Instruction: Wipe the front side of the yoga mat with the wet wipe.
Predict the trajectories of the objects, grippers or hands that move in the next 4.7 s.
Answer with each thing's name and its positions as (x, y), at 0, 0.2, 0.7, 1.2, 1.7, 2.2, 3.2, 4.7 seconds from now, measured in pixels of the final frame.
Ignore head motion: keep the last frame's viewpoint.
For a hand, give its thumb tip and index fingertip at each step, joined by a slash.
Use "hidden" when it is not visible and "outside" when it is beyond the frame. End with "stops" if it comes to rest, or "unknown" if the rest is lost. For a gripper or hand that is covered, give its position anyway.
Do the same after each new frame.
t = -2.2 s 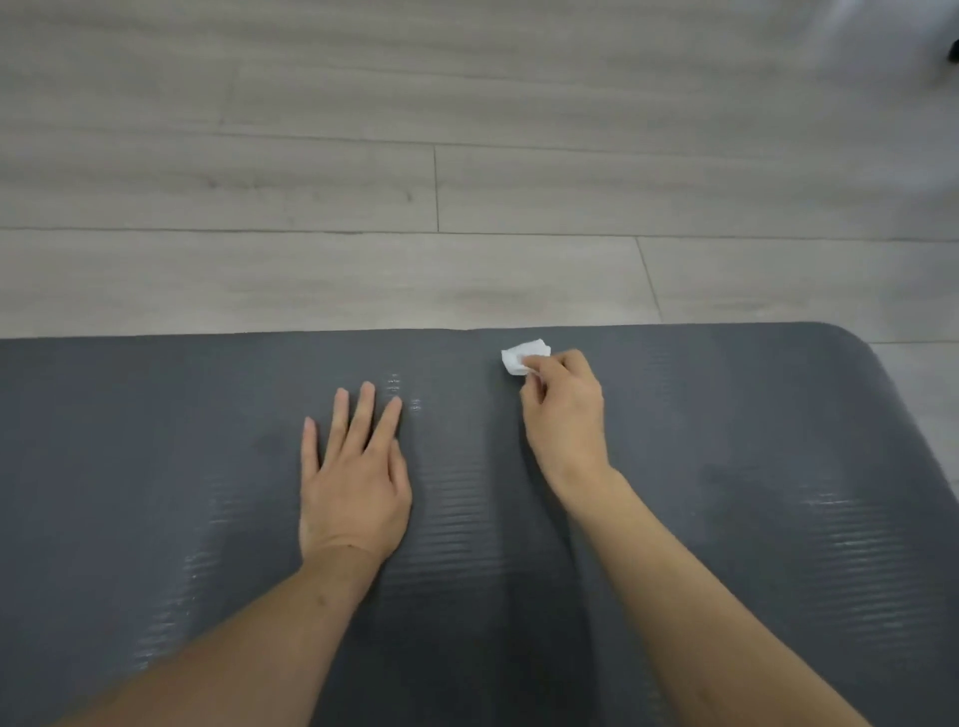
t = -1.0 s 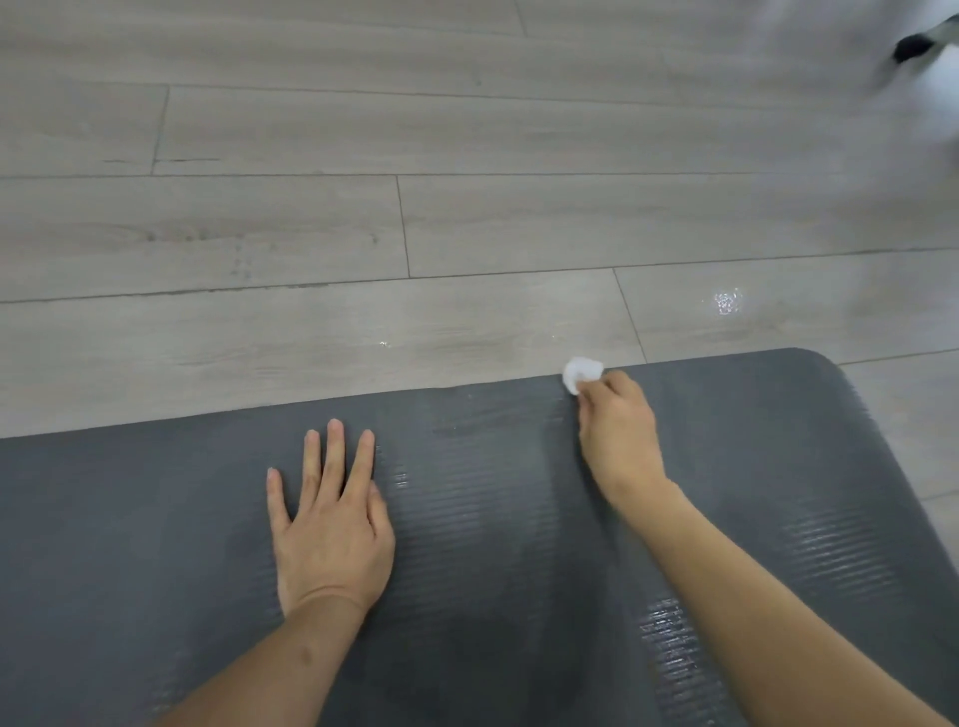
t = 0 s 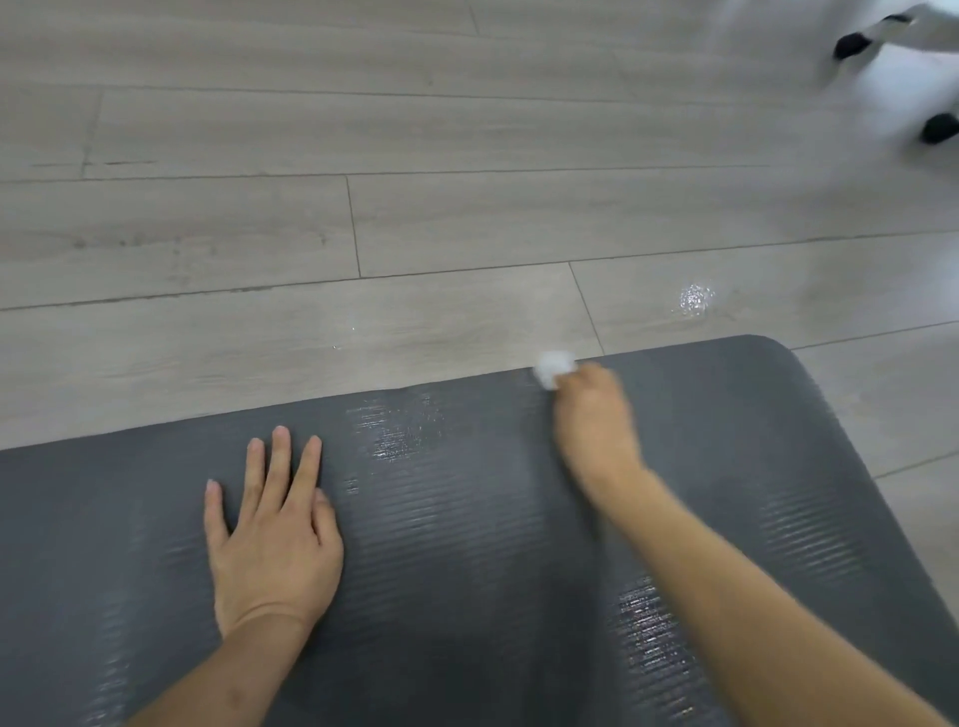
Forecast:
white wet wipe: (554, 369) (529, 386) (469, 422) (449, 449) (434, 483) (413, 513) (406, 542) (517, 533)
left hand: (309, 495)/(297, 441) (308, 495)/(298, 440) (309, 495)/(298, 438) (314, 494)/(302, 439) (319, 491)/(308, 440) (320, 494)/(311, 442) (322, 492)/(313, 443) (321, 493)/(325, 465)
right hand: (579, 401)/(563, 394) (535, 424)/(525, 422) (479, 462)/(467, 449) (466, 491)/(445, 463) (452, 514)/(430, 508) (434, 549)/(411, 544) (439, 589)/(417, 575) (533, 563)/(523, 554)

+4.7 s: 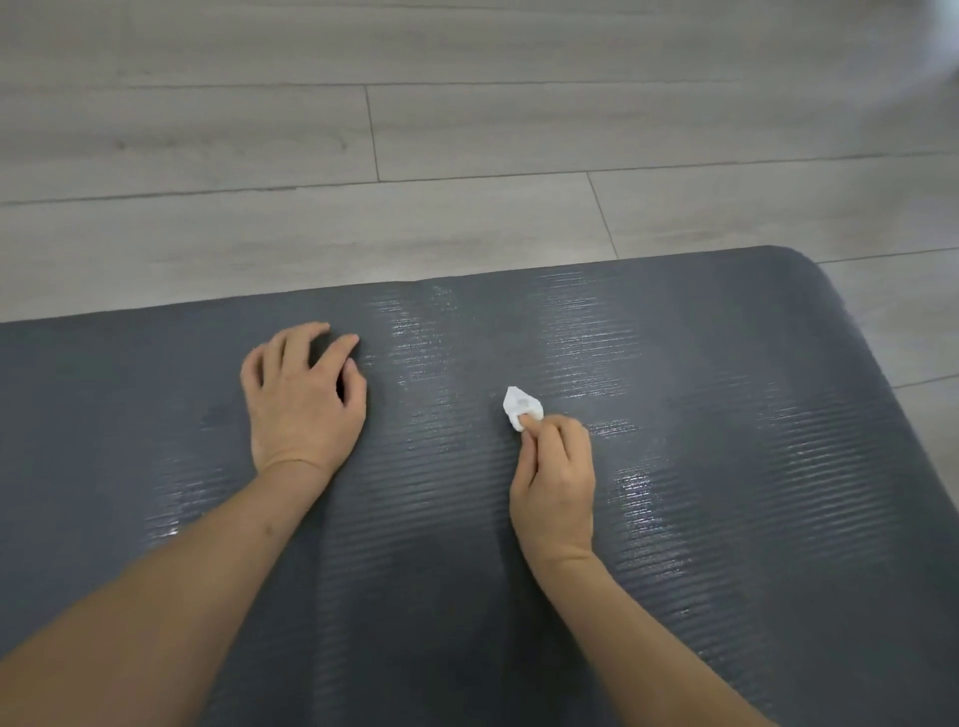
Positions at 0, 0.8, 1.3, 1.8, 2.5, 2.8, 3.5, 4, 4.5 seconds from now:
white wet wipe: (523, 408) (416, 459) (435, 452) (431, 456) (653, 443) (474, 487) (643, 465) (624, 456) (613, 462)
left hand: (341, 364)/(344, 344) (359, 526)/(363, 468) stops
right hand: (537, 434)/(528, 427) (436, 505)/(425, 488) (462, 496)/(451, 488) (453, 503)/(434, 481) (684, 485)/(671, 467) (486, 559)/(473, 531) (661, 514)/(654, 503) (640, 499)/(640, 481) (634, 492)/(628, 481)

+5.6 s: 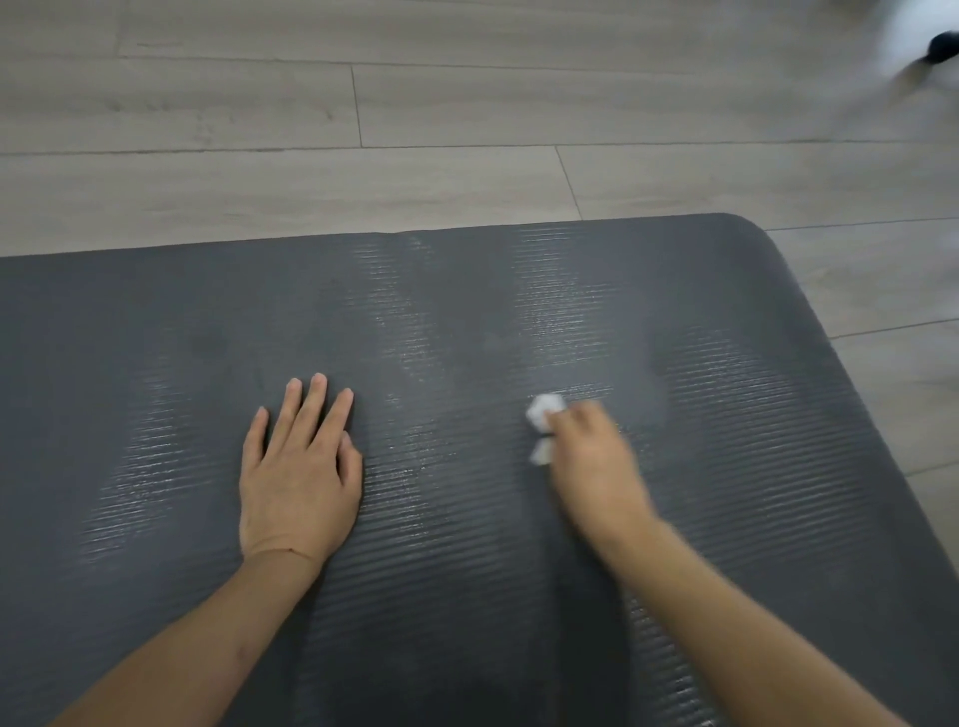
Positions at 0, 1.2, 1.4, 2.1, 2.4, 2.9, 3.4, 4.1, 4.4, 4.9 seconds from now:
white wet wipe: (545, 415) (538, 448) (455, 486) (595, 453) (508, 483) (609, 459) (626, 467) (565, 506) (604, 510) (633, 526)
left hand: (341, 436)/(334, 390) (345, 435)/(338, 392) (342, 438)/(337, 392) (345, 439)/(345, 403) (346, 438)/(349, 415) (418, 597)/(352, 480) (408, 665)/(355, 497) stops
right hand: (546, 442)/(537, 434) (540, 488)/(537, 458) (478, 517)/(465, 494) (596, 500)/(591, 469) (525, 522)/(519, 504) (618, 497)/(606, 474) (639, 510)/(628, 492) (563, 551)/(555, 519) (613, 547)/(607, 520) (647, 557)/(628, 534)

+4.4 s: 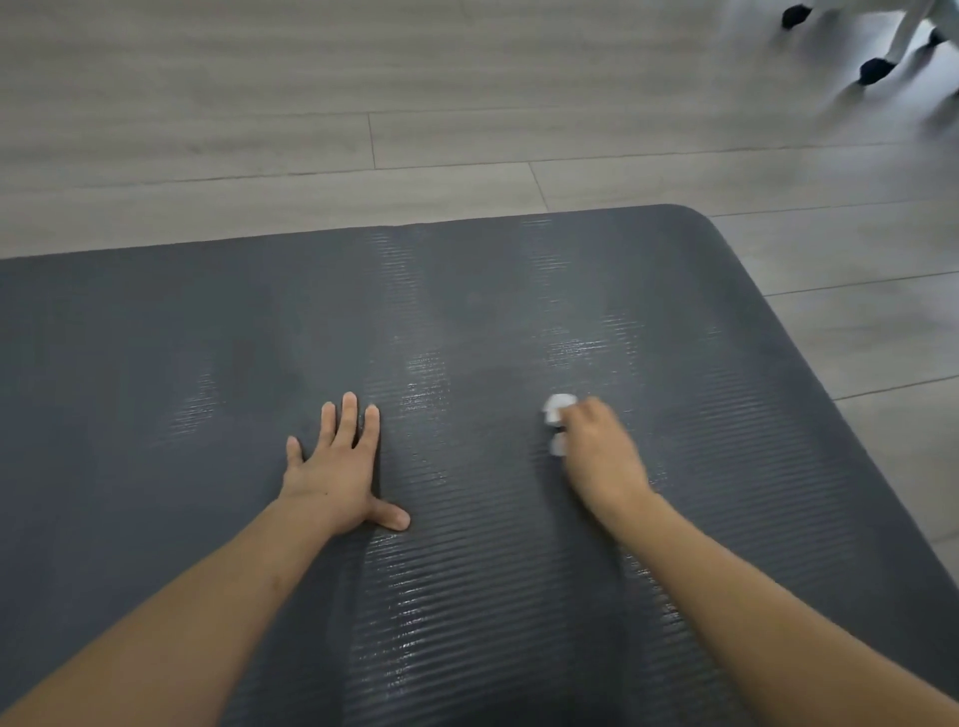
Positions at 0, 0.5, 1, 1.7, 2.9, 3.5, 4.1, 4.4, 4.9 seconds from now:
white wet wipe: (559, 411) (581, 420) (599, 433) (474, 462) (427, 502) (433, 525) (569, 488) (463, 523) (429, 563)
left hand: (408, 523)/(367, 403) (407, 526)/(366, 404) (409, 522)/(367, 403) (393, 510)/(358, 454) (372, 536)/(361, 494) (366, 545)/(361, 496) (378, 585)/(375, 523) (380, 578)/(377, 521) (372, 635)/(358, 562)
right hand: (567, 438)/(563, 420) (594, 444)/(578, 427) (609, 461)/(605, 440) (471, 511)/(471, 489) (430, 560)/(429, 523) (443, 569)/(439, 538) (577, 529)/(555, 481) (468, 570)/(459, 540) (446, 603)/(436, 580)

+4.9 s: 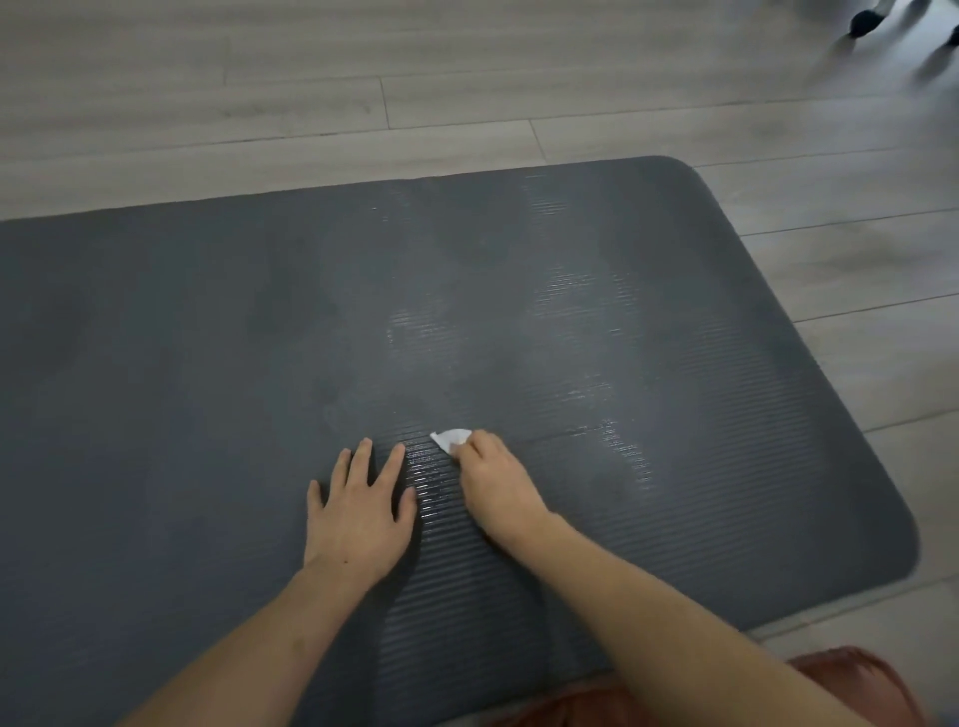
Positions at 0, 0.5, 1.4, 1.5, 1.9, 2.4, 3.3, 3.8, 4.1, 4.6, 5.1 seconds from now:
white wet wipe: (451, 441) (472, 450) (460, 469) (496, 459) (491, 476) (466, 499) (491, 496) (460, 495) (558, 425) (479, 517) (462, 395)
left hand: (411, 482)/(396, 436) (435, 558)/(395, 442) (434, 557)/(394, 448) (433, 559)/(395, 448) (434, 557)/(395, 449) (436, 554)/(395, 447) (438, 596)/(375, 506) stops
right hand: (466, 469)/(457, 454) (497, 472)/(486, 460) (482, 500)/(468, 480) (516, 478)/(510, 469) (507, 516)/(496, 503) (488, 532)/(475, 519) (508, 540)/(496, 510) (482, 528)/(464, 504) (576, 450)/(569, 436) (491, 545)/(488, 530) (482, 403)/(478, 405)

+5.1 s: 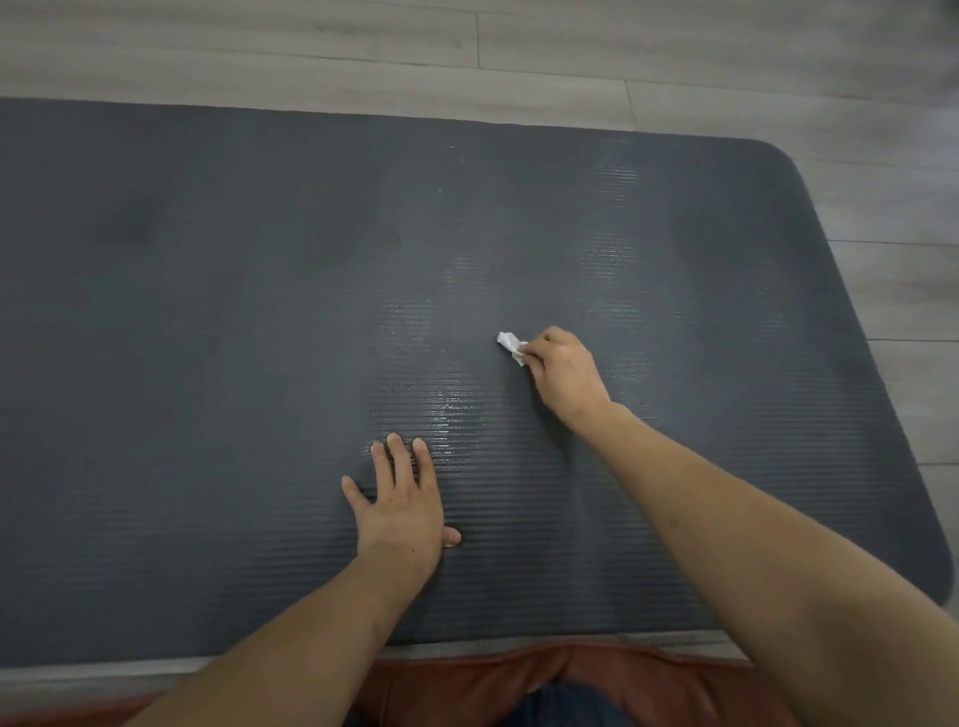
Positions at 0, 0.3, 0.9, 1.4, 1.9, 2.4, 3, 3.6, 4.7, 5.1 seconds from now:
white wet wipe: (512, 346) (500, 478) (529, 394) (566, 366) (607, 362) (636, 406) (621, 354) (516, 478) (523, 336) (544, 448)
left hand: (455, 529)/(412, 440) (455, 529)/(414, 439) (454, 529)/(411, 439) (455, 530)/(412, 440) (456, 529)/(413, 439) (457, 528)/(414, 439) (457, 527)/(415, 439) (455, 527)/(412, 439) (454, 523)/(405, 439) (420, 555)/(410, 484)
right hand: (531, 357)/(526, 359) (518, 482)/(509, 484) (555, 391)/(542, 391) (589, 366)/(576, 365) (630, 364)/(617, 363) (656, 415)/(644, 413) (640, 362)/(630, 357) (528, 484)/(510, 478) (547, 342)/(534, 341) (569, 451)/(556, 447)

